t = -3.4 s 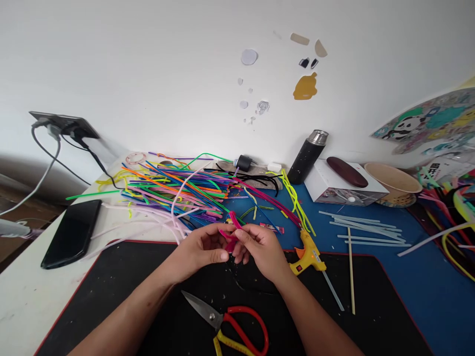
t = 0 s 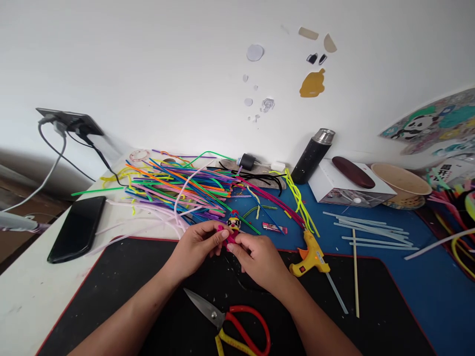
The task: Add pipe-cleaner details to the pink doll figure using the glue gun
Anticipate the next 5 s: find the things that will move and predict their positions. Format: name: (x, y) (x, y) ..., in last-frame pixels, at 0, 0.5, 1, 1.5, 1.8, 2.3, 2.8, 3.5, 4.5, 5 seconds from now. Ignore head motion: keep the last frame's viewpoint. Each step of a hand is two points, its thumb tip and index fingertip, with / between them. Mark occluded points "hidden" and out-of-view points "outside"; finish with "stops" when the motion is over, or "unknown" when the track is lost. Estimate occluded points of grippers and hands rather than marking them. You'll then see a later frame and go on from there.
left hand: (231, 230)/(231, 236) (226, 225)/(228, 229) stops
right hand: (230, 244)/(232, 257) (235, 234)/(235, 248) (237, 231)/(233, 236) (240, 226)/(239, 240) (237, 232)/(234, 225) (232, 239)/(227, 226) (231, 241)/(227, 230) (232, 240)/(226, 232) (235, 236)/(232, 223) (237, 235)/(231, 237)

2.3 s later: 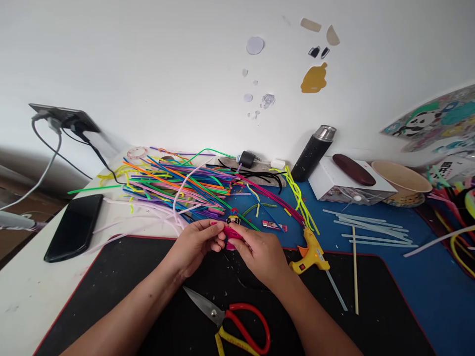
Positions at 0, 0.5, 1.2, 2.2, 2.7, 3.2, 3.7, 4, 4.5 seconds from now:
left hand: (227, 225)/(224, 229) (228, 226)/(225, 229) (227, 225)/(225, 227) (224, 222)/(223, 225) (226, 223)/(226, 227) (224, 221)/(225, 223) (229, 230)/(232, 227) (233, 231)/(233, 233) (235, 233)/(234, 238)
right hand: (232, 237)/(226, 224) (231, 240)/(227, 228) (231, 239)/(225, 230) (235, 234)/(232, 221) (236, 233)/(230, 235) (239, 227)/(233, 240) stops

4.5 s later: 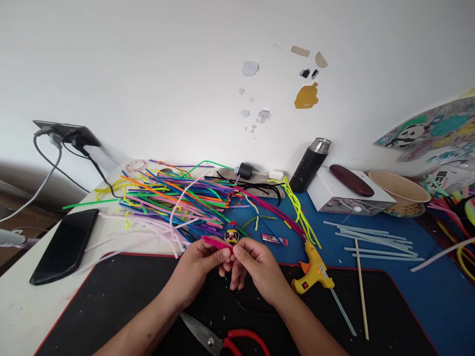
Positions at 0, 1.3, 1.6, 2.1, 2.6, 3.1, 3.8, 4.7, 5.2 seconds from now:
left hand: (233, 249)/(232, 254) (230, 240)/(224, 254) (230, 241)/(225, 255) (231, 240)/(224, 259) (232, 243)/(226, 253) (235, 248)/(229, 254) (231, 243)/(228, 253) (223, 241)/(220, 245) (227, 243)/(227, 243)
right hand: (234, 243)/(232, 259) (233, 250)/(230, 244) (232, 251)/(228, 243) (231, 251)/(226, 246) (232, 250)/(228, 249) (232, 251)/(230, 253) (233, 251)/(229, 247) (235, 247)/(236, 260) (236, 247)/(234, 256)

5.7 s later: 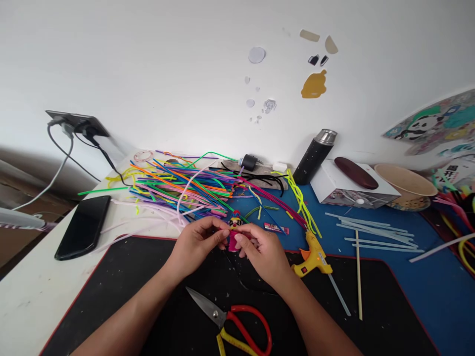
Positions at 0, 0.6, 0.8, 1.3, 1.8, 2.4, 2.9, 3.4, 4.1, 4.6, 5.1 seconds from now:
right hand: (236, 235)/(234, 235) (238, 233)/(234, 241) (236, 236)/(232, 245) (236, 235)/(232, 242) (236, 236)/(233, 247) (235, 237)/(232, 239) (237, 235)/(234, 239) (236, 236)/(232, 240) (237, 236)/(233, 240) (237, 236)/(233, 236) (235, 237)/(232, 241)

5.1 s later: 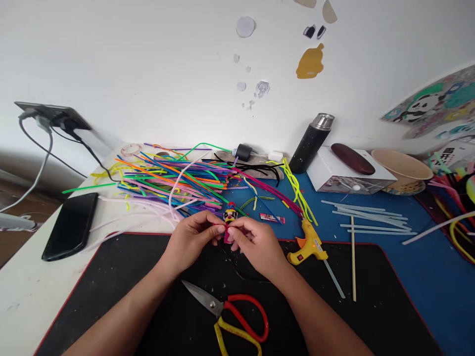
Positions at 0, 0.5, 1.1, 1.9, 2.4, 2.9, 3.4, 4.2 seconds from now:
left hand: (228, 226)/(223, 230) (222, 232)/(226, 239) (220, 235)/(225, 244) (222, 245)/(226, 253) (228, 236)/(228, 238) (221, 239)/(228, 245) (220, 235)/(226, 241) (221, 236)/(225, 243)
right hand: (230, 229)/(227, 233) (226, 232)/(221, 232) (223, 238)/(221, 242) (222, 240)/(222, 249) (224, 237)/(226, 245) (224, 244)/(226, 251) (224, 239)/(224, 248) (228, 231)/(228, 238)

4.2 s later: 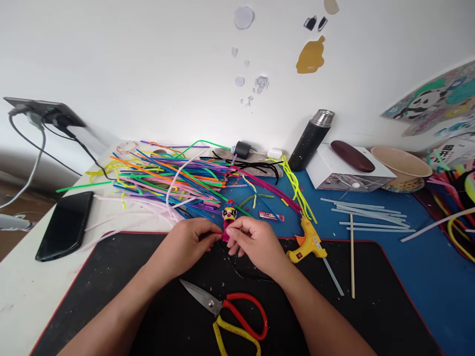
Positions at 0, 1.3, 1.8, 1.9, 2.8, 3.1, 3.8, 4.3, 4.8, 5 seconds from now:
left hand: (220, 235)/(223, 241) (227, 230)/(225, 232) (228, 230)/(226, 227) (226, 227)/(225, 226) (227, 225)/(230, 224) (227, 224)/(228, 221) (229, 225)/(225, 226) (229, 225)/(225, 226) (231, 225)/(228, 227) (232, 227)/(231, 226)
right hand: (226, 230)/(227, 237) (230, 221)/(230, 228) (233, 218)/(232, 225) (233, 218)/(231, 225) (226, 226)/(227, 228) (226, 225)/(227, 227) (228, 224)/(228, 225) (229, 223)/(229, 227) stops

